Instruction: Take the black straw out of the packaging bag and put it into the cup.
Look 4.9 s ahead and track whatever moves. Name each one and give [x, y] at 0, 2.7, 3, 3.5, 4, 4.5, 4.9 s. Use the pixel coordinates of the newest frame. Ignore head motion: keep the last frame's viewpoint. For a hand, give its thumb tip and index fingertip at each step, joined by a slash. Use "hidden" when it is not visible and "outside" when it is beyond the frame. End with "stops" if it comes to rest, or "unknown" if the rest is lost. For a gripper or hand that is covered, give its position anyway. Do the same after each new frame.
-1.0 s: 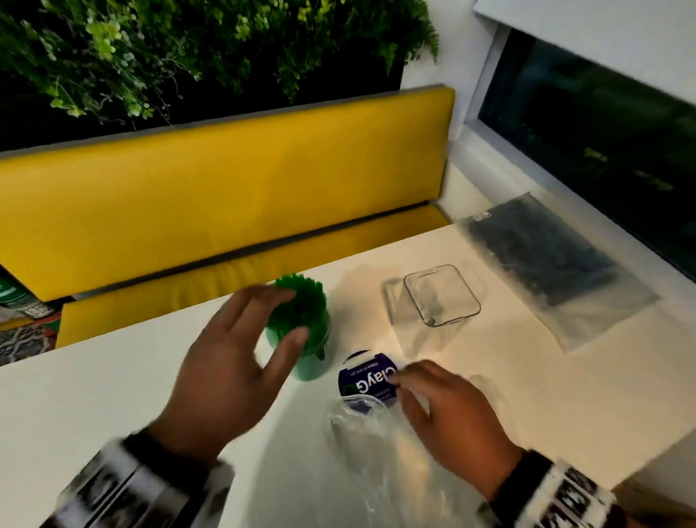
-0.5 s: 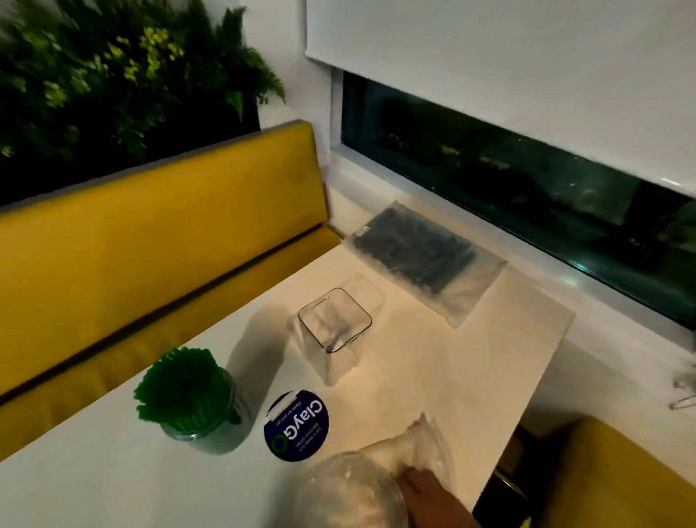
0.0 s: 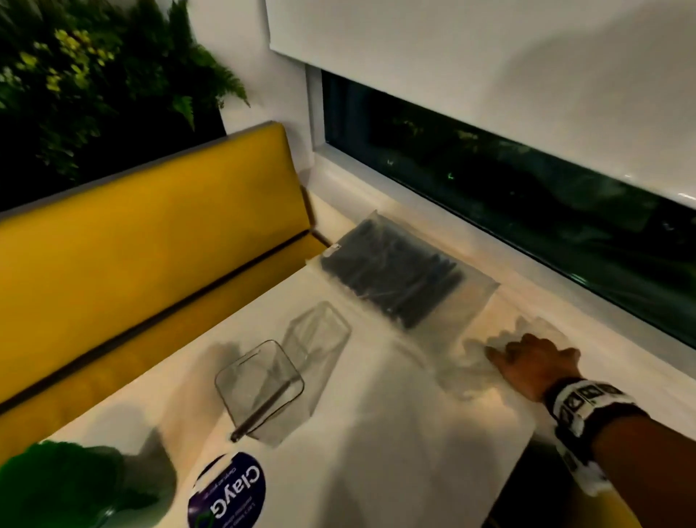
frosted zip packaging bag: [402, 283] hidden outside outside outside outside outside

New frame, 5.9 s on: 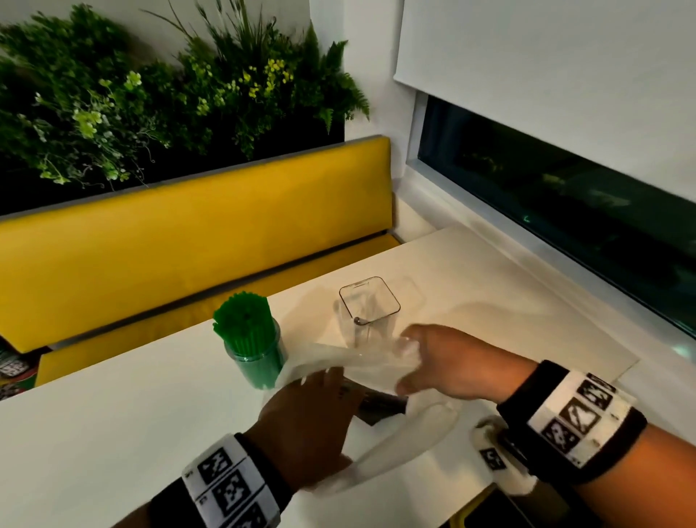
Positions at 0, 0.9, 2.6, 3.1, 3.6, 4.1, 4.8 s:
frosted zip packaging bag: [375, 419] [374, 439] [353, 394] [359, 403] [365, 395] [363, 404] [356, 409]
bunch of wrapped black straws: hidden hidden hidden [385, 387] [377, 368] [351, 272] [372, 284]
left hand: [360, 451]/[361, 383] [360, 453]/[333, 418] unknown
right hand: [392, 390]/[396, 356] [373, 358]/[391, 385] [374, 386]/[378, 375] [397, 368]/[386, 363] [419, 374]/[394, 367] [416, 390]/[394, 384] [382, 380]/[387, 374]

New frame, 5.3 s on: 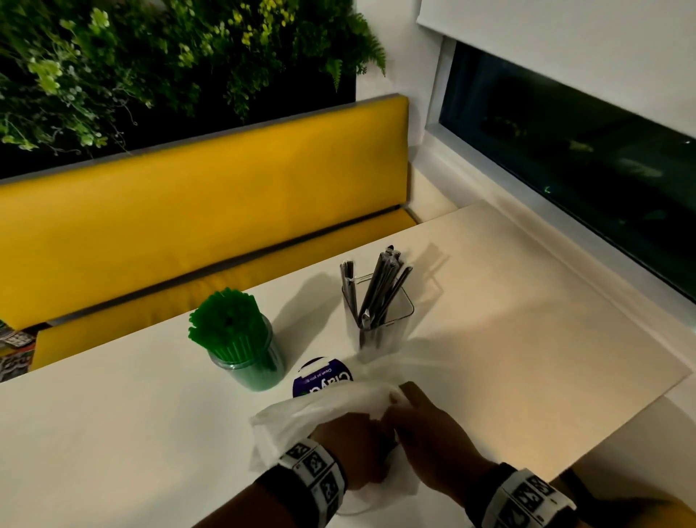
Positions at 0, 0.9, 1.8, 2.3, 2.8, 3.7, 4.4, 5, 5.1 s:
frosted zip packaging bag: [332, 435] [348, 426] [363, 436] [364, 426] [369, 428] [340, 432] [343, 436] [375, 437] [370, 434]
bunch of wrapped black straws: hidden [395, 421] [353, 251] [388, 289] hidden hidden hidden hidden hidden
bunch of wrapped black straws: hidden hidden hidden hidden hidden hidden [396, 441] [349, 279] [330, 216]
left hand: [383, 457]/[380, 446] [381, 433]/[386, 416] [367, 223]/[363, 216] [406, 334]/[393, 249] [423, 296]/[408, 258] [391, 447]/[396, 431] [403, 444]/[405, 436] [383, 275]/[389, 275] [357, 195]/[362, 188]
right hand: [395, 423]/[381, 427] [401, 418]/[379, 392] [426, 416]/[400, 407] [430, 409]/[402, 404] [424, 411]/[398, 407] [392, 416]/[376, 416] [399, 421]/[382, 410] [423, 407]/[412, 409] [420, 411]/[411, 413]

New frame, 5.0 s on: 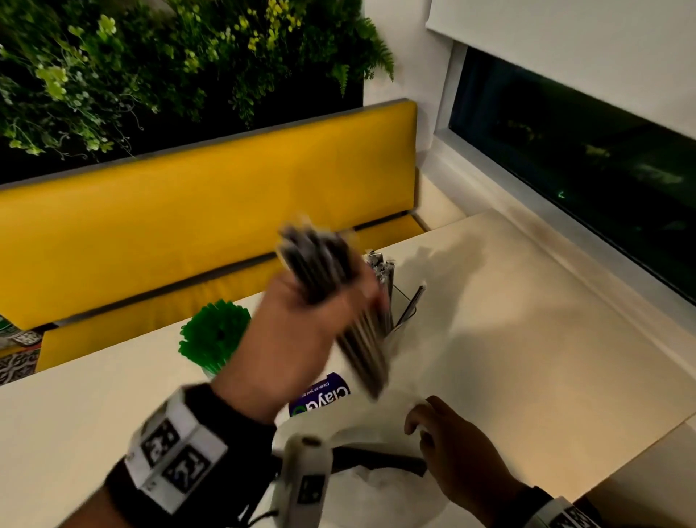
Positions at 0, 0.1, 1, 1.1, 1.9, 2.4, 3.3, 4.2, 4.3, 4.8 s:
frosted zip packaging bag: [370, 463] [364, 458] [368, 457] [366, 460] [337, 466] [338, 455] [365, 417] [365, 417] [365, 417] [337, 469]
bunch of wrapped black straws: [337, 305] [318, 237] hidden hidden hidden hidden hidden hidden hidden hidden
bunch of wrapped black straws: hidden hidden hidden hidden [388, 485] [394, 471] [351, 270] hidden hidden hidden
left hand: [375, 300]/[380, 303] [348, 214]/[351, 208] [398, 290]/[396, 254] [402, 291]/[401, 250] [398, 477]/[386, 477] [391, 473]/[391, 466] [357, 231]/[357, 229] [388, 304]/[396, 259] [398, 357]/[408, 338] [375, 493]/[372, 443]
right hand: [421, 433]/[409, 434] [418, 436]/[408, 439] [426, 440]/[414, 441] [426, 441]/[413, 442] [399, 452]/[379, 448] [398, 442]/[389, 446] [399, 335]/[392, 327] [382, 364]/[390, 332] [390, 372]/[395, 342] [382, 434]/[373, 421]

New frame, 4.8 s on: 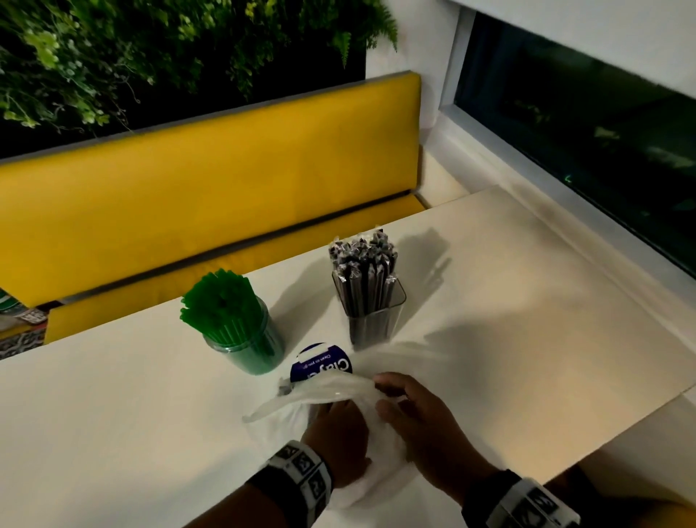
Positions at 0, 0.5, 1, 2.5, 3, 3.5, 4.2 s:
frosted zip packaging bag: [337, 430] [348, 436] [350, 428] [374, 378] stops
bunch of wrapped black straws: hidden hidden [369, 424] [319, 272] [340, 236] [361, 269] hidden
left hand: [375, 456]/[373, 411] [361, 430]/[358, 419] [366, 419]/[365, 408] [331, 242]/[336, 224] [340, 183]/[332, 185] [384, 276]/[360, 233] [413, 258]/[410, 236]
right hand: [382, 397]/[373, 386] [395, 407]/[389, 376] [413, 384]/[399, 389] [403, 359]/[403, 310] [396, 308]/[394, 313] [392, 304]/[395, 307] [392, 302]/[394, 305]

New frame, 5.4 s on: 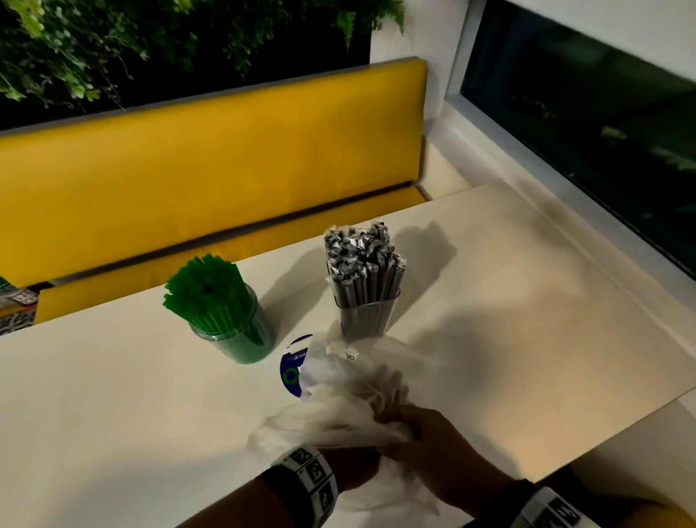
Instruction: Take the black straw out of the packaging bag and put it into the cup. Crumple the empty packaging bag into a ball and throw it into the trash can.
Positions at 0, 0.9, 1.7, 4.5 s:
frosted zip packaging bag: [348, 419] [365, 401] [358, 387] hidden
bunch of wrapped black straws: hidden [381, 407] [311, 261] hidden
left hand: [371, 440]/[372, 458] [389, 389]/[393, 364] [333, 211]/[334, 262] unknown
right hand: [376, 453]/[373, 425] [439, 352]/[432, 355] [399, 338]/[406, 315] unknown

